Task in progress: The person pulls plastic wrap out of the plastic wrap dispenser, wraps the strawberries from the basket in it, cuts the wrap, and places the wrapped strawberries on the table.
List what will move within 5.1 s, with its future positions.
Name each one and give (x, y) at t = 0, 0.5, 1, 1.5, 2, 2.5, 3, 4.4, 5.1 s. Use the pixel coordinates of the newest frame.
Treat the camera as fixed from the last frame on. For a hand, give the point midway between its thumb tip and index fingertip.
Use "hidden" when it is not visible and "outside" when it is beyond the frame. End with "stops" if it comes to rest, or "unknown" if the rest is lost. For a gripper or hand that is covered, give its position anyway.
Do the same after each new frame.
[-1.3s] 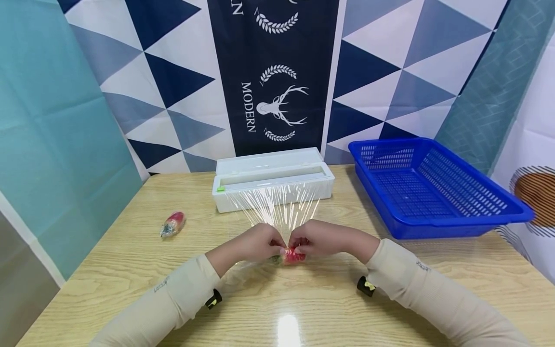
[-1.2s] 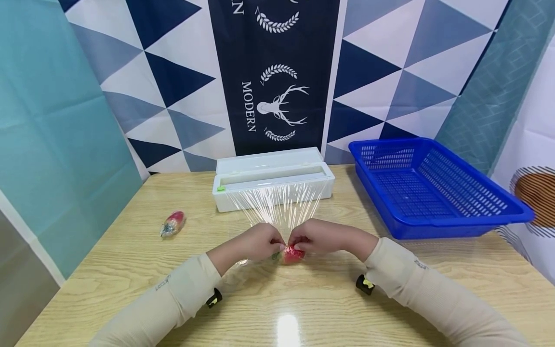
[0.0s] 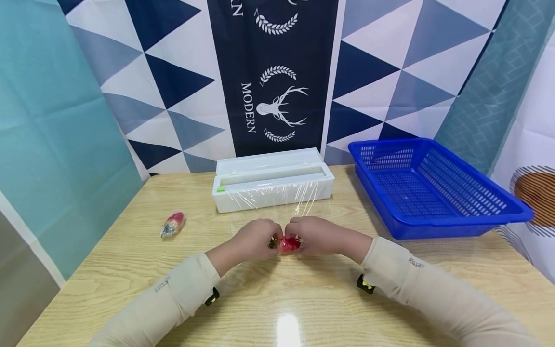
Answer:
red and yellow strawberry: (288, 244) (286, 240) (283, 233) (282, 224) stops
clear plastic wrap sheet: (279, 218) (280, 214) (279, 214) (278, 213) (277, 212) (276, 213) (243, 216) stops
left hand: (287, 246) (285, 241) (283, 233) (283, 220) (281, 216) (277, 214) (259, 195) (233, 194) (233, 195)
right hand: (302, 247) (302, 239) (299, 228) (295, 215) (299, 216) (300, 213) (293, 205) (229, 191) (229, 191)

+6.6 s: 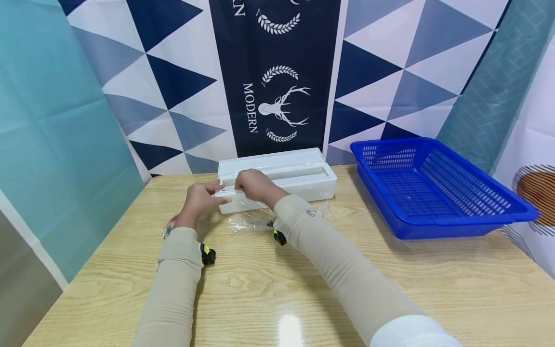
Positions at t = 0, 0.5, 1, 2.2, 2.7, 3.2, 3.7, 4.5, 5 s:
right hand: (247, 188) (250, 188) (252, 187) (265, 186) (275, 185) (281, 184) (283, 184) (294, 183) (303, 181)

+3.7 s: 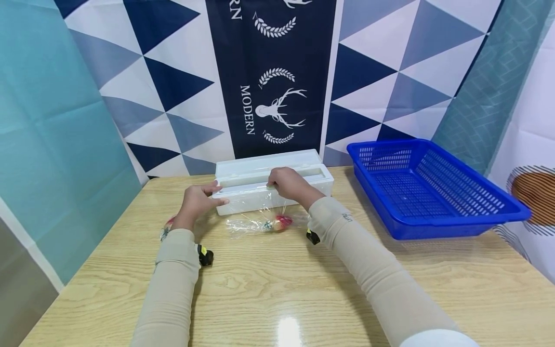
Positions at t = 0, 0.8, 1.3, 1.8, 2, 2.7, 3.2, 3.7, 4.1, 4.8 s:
right hand: (280, 185) (291, 184) (300, 182) (307, 181) (309, 181) (313, 181) (316, 181) (321, 180) (327, 180) (331, 179)

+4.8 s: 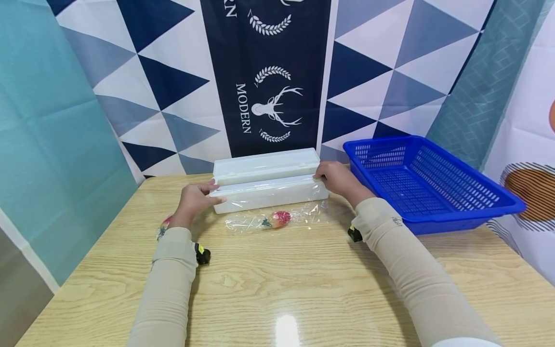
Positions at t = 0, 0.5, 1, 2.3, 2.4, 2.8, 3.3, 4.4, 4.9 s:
red and yellow strawberry: (279, 220) (279, 220) (279, 220) (279, 220) (279, 220) (279, 220) (279, 220) (275, 217) (263, 219)
clear plastic wrap sheet: (276, 217) (276, 217) (276, 217) (276, 217) (276, 217) (276, 217) (276, 217) (270, 218) (251, 218)
left hand: (231, 191) (231, 192) (231, 192) (231, 192) (230, 192) (228, 191) (228, 192) (224, 194) (218, 189)
right hand: (327, 177) (328, 177) (329, 177) (336, 175) (335, 176) (334, 175) (335, 176) (318, 198) (277, 221)

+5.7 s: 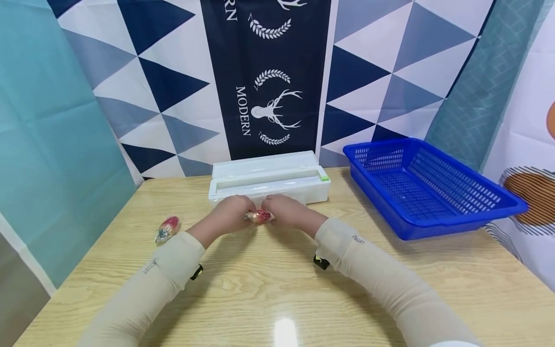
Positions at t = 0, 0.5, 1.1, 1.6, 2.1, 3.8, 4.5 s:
red and yellow strawberry: (260, 217) (259, 217) (271, 226) (285, 237) (286, 236) (280, 221) (284, 217)
clear plastic wrap sheet: (258, 216) (259, 216) (270, 226) (283, 237) (279, 238) (274, 223) (285, 218)
left hand: (262, 219) (263, 220) (275, 229) (290, 244) (290, 234) (284, 218) (291, 224)
right hand: (276, 218) (270, 218) (282, 226) (295, 241) (299, 234) (295, 217) (297, 212)

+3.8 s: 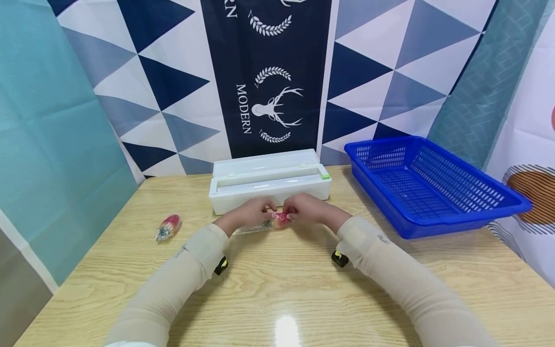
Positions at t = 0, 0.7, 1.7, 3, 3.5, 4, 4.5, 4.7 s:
red and yellow strawberry: (280, 220) (285, 216) (294, 204) (293, 188) (291, 193) (299, 192) (296, 192) (294, 193)
clear plastic wrap sheet: (275, 222) (285, 217) (296, 204) (294, 188) (291, 192) (288, 193) stops
left hand: (285, 216) (291, 222) (298, 209) (305, 190) (304, 196) (275, 191) stops
right hand: (296, 216) (297, 211) (311, 202) (303, 190) (298, 193) (307, 190) (303, 190) (300, 190)

